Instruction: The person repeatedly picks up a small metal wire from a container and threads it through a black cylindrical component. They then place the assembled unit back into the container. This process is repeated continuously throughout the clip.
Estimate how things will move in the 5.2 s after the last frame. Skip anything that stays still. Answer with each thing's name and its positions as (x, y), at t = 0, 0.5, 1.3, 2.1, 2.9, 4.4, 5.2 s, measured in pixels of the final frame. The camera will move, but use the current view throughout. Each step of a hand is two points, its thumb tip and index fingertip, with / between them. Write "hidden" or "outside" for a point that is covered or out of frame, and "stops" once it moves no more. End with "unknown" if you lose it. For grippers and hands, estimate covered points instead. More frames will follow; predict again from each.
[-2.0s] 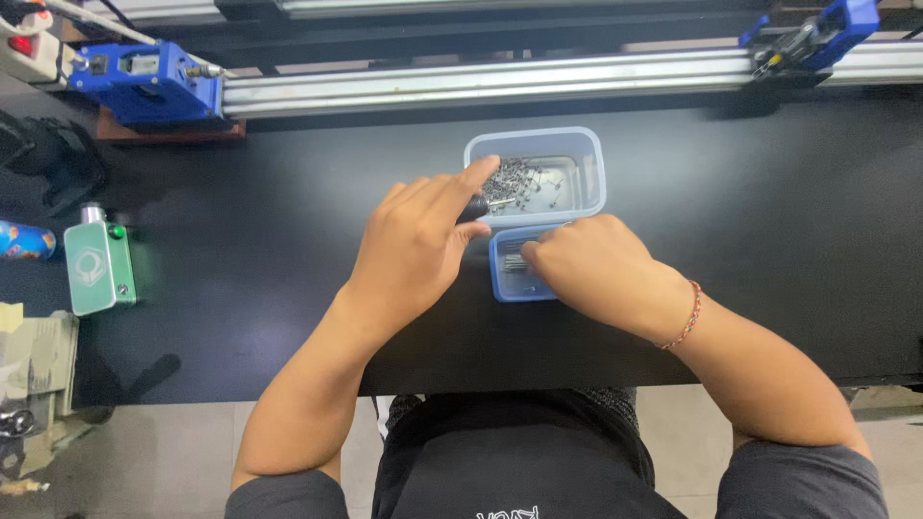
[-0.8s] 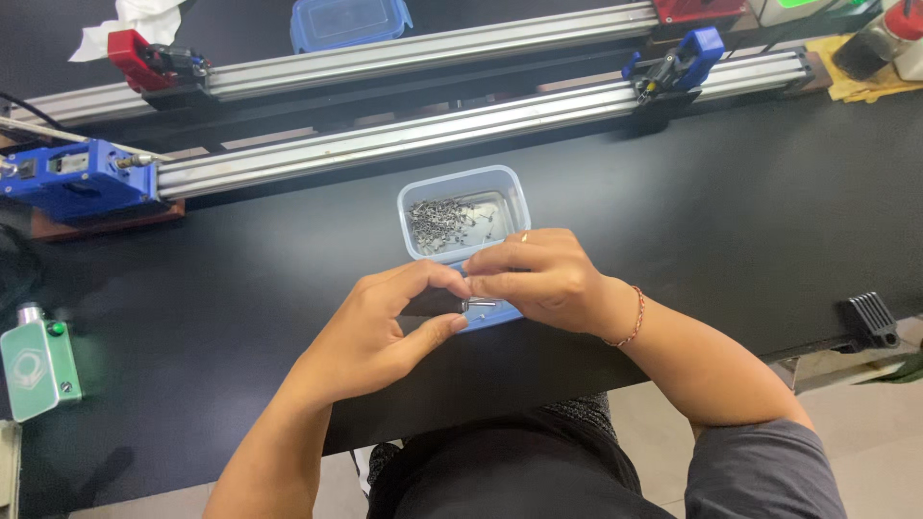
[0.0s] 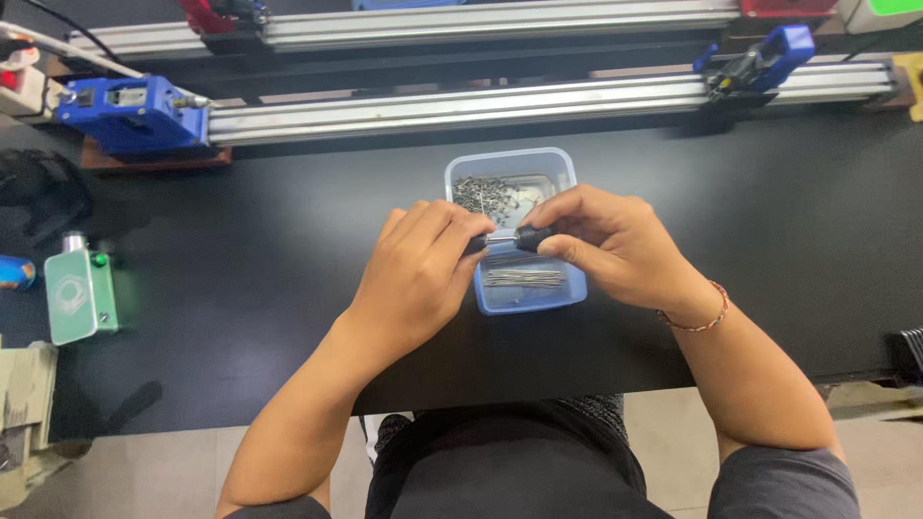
black coiling tool with metal rod: (475, 244) (475, 243) (464, 242) (487, 252) (465, 247) (480, 276) (472, 244)
black cylindrical winding cap: (534, 238) (512, 239) (518, 244) (528, 249) (523, 246) hidden (534, 232)
thin metal wire: hidden hidden hidden hidden hidden (513, 268) (480, 206)
left hand: (486, 250)/(491, 223) (484, 250)/(494, 222) (482, 248)/(500, 228) (479, 244)/(503, 201) (469, 251)/(504, 233) (502, 299)/(509, 272) (478, 251)/(487, 232)
right hand: (540, 241)/(531, 222) (535, 248)/(516, 227) (544, 223)/(514, 216) (534, 216)/(574, 298) (534, 240)/(521, 217) (525, 249)/(527, 261) (545, 247)/(537, 214)

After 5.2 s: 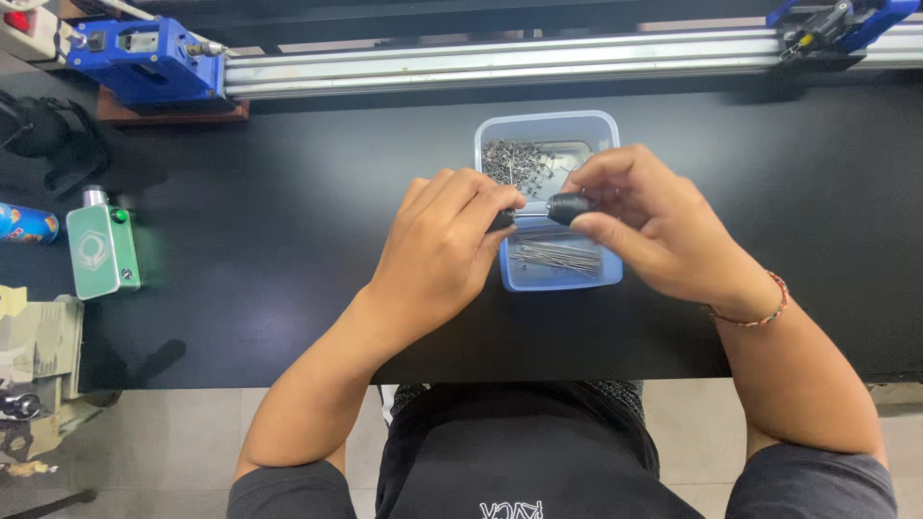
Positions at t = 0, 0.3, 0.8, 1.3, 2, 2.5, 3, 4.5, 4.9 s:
black coiling tool with metal rod: (500, 219) (500, 221) (502, 224) (519, 227) (507, 229) (517, 230) (519, 233) (498, 252) (512, 254)
black cylindrical winding cap: (571, 209) (576, 202) (542, 221) (561, 222) (565, 226) (565, 227) (566, 230) hidden hidden
thin metal wire: (512, 177) (513, 179) (515, 192) (538, 223) hidden hidden hidden hidden hidden
left hand: (506, 227)/(518, 207) (510, 231)/(520, 206) (507, 235)/(515, 209) (530, 230)/(525, 206) (507, 221)/(549, 213) (527, 226)/(550, 215) (517, 225)/(552, 200) (526, 266)/(541, 232) (542, 281)/(553, 252)
right hand: (582, 226)/(576, 189) (593, 211)/(582, 192) (556, 236)/(542, 214) (570, 221)/(548, 215) (575, 188)/(592, 288) (581, 189)/(614, 282) (581, 188)/(595, 285) (572, 230)/(565, 237) (575, 238)/(561, 253)

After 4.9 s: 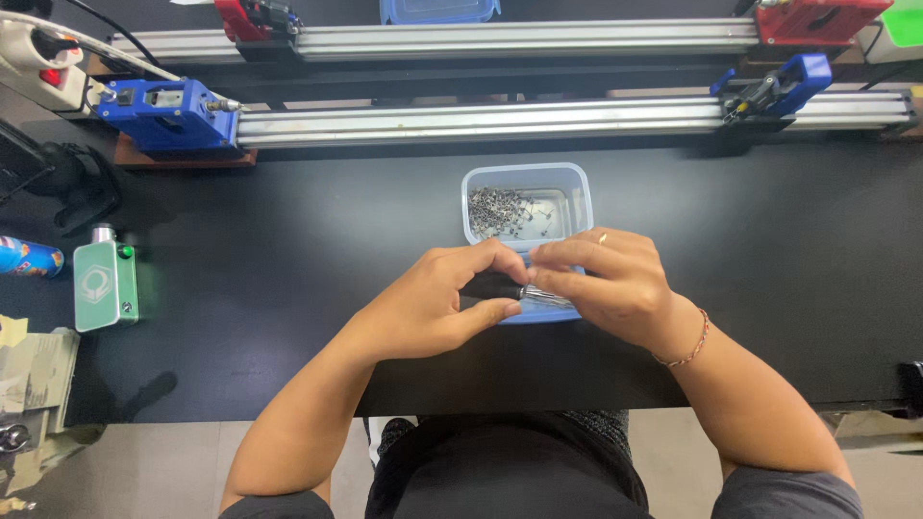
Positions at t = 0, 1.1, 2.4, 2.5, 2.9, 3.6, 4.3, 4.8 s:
black coiling tool with metal rod: (492, 285) (487, 256) (480, 255) (491, 257) (478, 257) (492, 261) (489, 262) (484, 262)
black cylindrical winding cap: hidden (553, 255) (528, 255) (535, 255) (535, 260) (538, 261) (544, 260) (556, 262)
thin metal wire: (526, 280) (500, 222) (508, 253) (509, 256) (509, 258) (510, 262) (515, 261) (508, 258)
left hand: (518, 309)/(527, 283) (496, 261)/(507, 235) (496, 256)/(507, 240) (498, 259)/(508, 224) (477, 255)/(511, 246) (506, 260)/(508, 209) (496, 261)/(512, 208) (507, 279)/(508, 216)
right hand: (546, 272)/(535, 285) (561, 270)/(542, 244) (544, 270)/(545, 218) (540, 268)/(539, 248) (552, 247)/(536, 234) (537, 272)/(538, 247) (532, 283)/(541, 244) (527, 274)/(519, 256)

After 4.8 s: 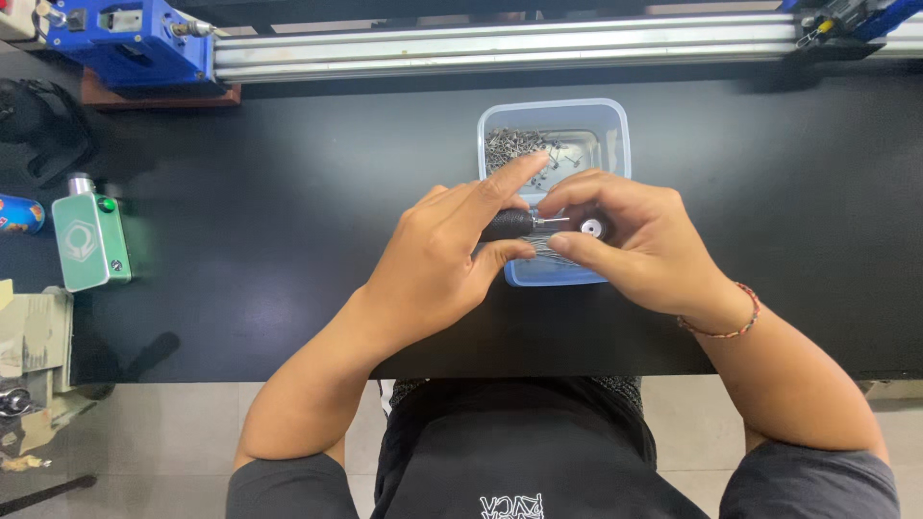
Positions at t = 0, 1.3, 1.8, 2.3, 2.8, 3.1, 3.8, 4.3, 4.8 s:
black coiling tool with metal rod: (506, 223) (499, 225) (520, 260) (520, 228) (513, 220) (512, 222) (503, 216) stops
black cylindrical winding cap: (591, 223) (628, 233) (625, 225) (622, 216) (560, 216) (552, 219) (561, 216) stops
thin metal wire: hidden hidden (556, 249) (539, 211) (524, 176) (526, 218) hidden hidden hidden
left hand: (532, 243)/(538, 169) (482, 232)/(534, 192) (542, 286)/(550, 257) (539, 245)/(542, 222) (507, 220)/(521, 208) (515, 229)/(531, 203) (515, 217)/(539, 206) (501, 217)/(539, 206) (499, 222)/(542, 207)
right hand: (557, 238)/(547, 216) (583, 249)/(589, 245) (575, 240)/(567, 244) (599, 229)/(587, 172) (580, 227)/(577, 207) (580, 224)/(557, 210) (571, 247)/(573, 179) (570, 231)/(572, 184) (587, 203)/(565, 195)

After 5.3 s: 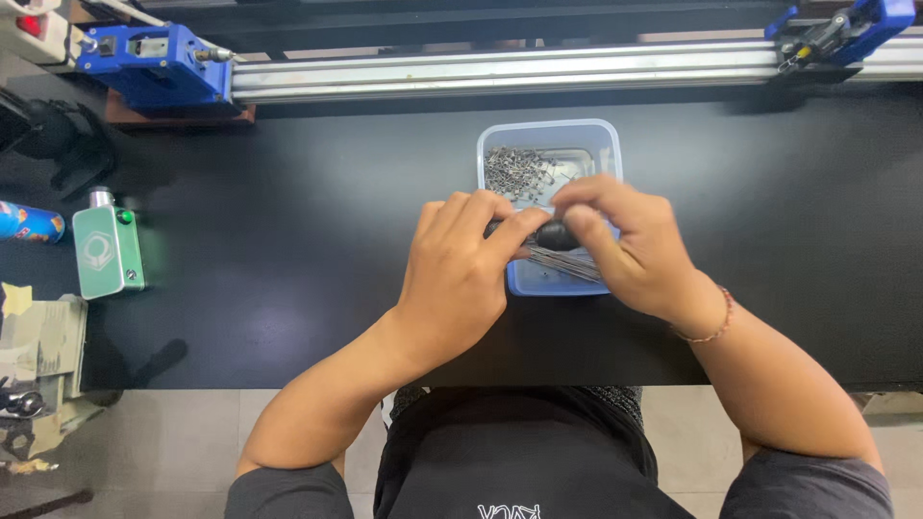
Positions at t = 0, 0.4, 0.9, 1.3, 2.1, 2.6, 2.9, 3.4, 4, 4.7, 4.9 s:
black coiling tool with metal rod: (499, 229) (500, 225) (480, 201) (496, 255) (513, 252) (508, 229) (508, 228) (522, 238) (526, 236) (495, 232) (510, 233)
black cylindrical winding cap: (557, 235) (563, 224) (596, 235) (621, 243) (625, 230) (573, 223) (547, 225) (559, 231) (567, 235) (552, 236) (559, 229)
thin metal wire: hidden hidden hidden hidden hidden (518, 185) (519, 188) (537, 272) (534, 255) (531, 235) (530, 230)
left hand: (514, 229)/(542, 217) (511, 235)/(522, 150) (480, 217)/(500, 154) (519, 272)/(540, 224) (537, 275)/(555, 246) (517, 234)/(528, 207) (515, 237)/(527, 207) (526, 237)/(543, 203) (528, 240)/(553, 202) (495, 229)/(533, 218) (514, 236)/(532, 181)
right hand: (583, 205)/(553, 228) (549, 248)/(557, 209) (589, 258)/(584, 267) (583, 243)/(580, 243) (570, 215)/(562, 187) (578, 224)/(573, 190) (567, 237)/(549, 214) (564, 207)/(586, 286) (576, 195)/(586, 283) (582, 209)/(550, 233) (555, 248)/(558, 215)

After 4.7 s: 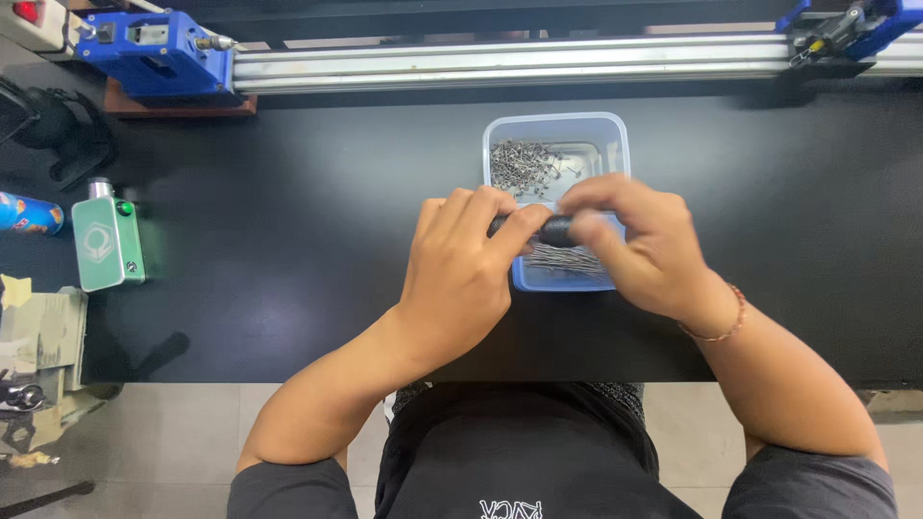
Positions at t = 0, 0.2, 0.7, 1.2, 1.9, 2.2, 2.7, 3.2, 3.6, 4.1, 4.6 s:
black coiling tool with metal rod: (502, 226) (518, 227) (524, 232) (501, 242) (492, 199) (494, 219) (520, 269) (517, 236) (514, 227) (518, 233) (502, 228)
black cylindrical winding cap: (560, 231) (566, 224) (571, 230) (619, 218) hidden hidden hidden (631, 232) (575, 222) (559, 231) (562, 229)
thin metal wire: hidden hidden hidden hidden hidden hidden (558, 255) (538, 215) (524, 188) (543, 281) hidden
left hand: (502, 223)/(541, 212) (522, 231)/(541, 175) (518, 226)/(547, 210) (530, 265)/(536, 178) (486, 199)/(504, 157) (500, 234)/(519, 178) (543, 303)/(554, 270) (528, 248)/(534, 229) (510, 230)/(523, 212) (517, 242)/(538, 217) (496, 227)/(542, 208)
right hand: (591, 203)/(557, 228) (562, 243)/(566, 210) (554, 252)/(569, 215) (594, 229)/(624, 217) (575, 256)/(597, 258) (581, 250)/(598, 250) (570, 242)/(573, 253) (589, 239)/(585, 189) (586, 228)/(573, 206) (586, 238)/(557, 251) (592, 197)/(576, 272)

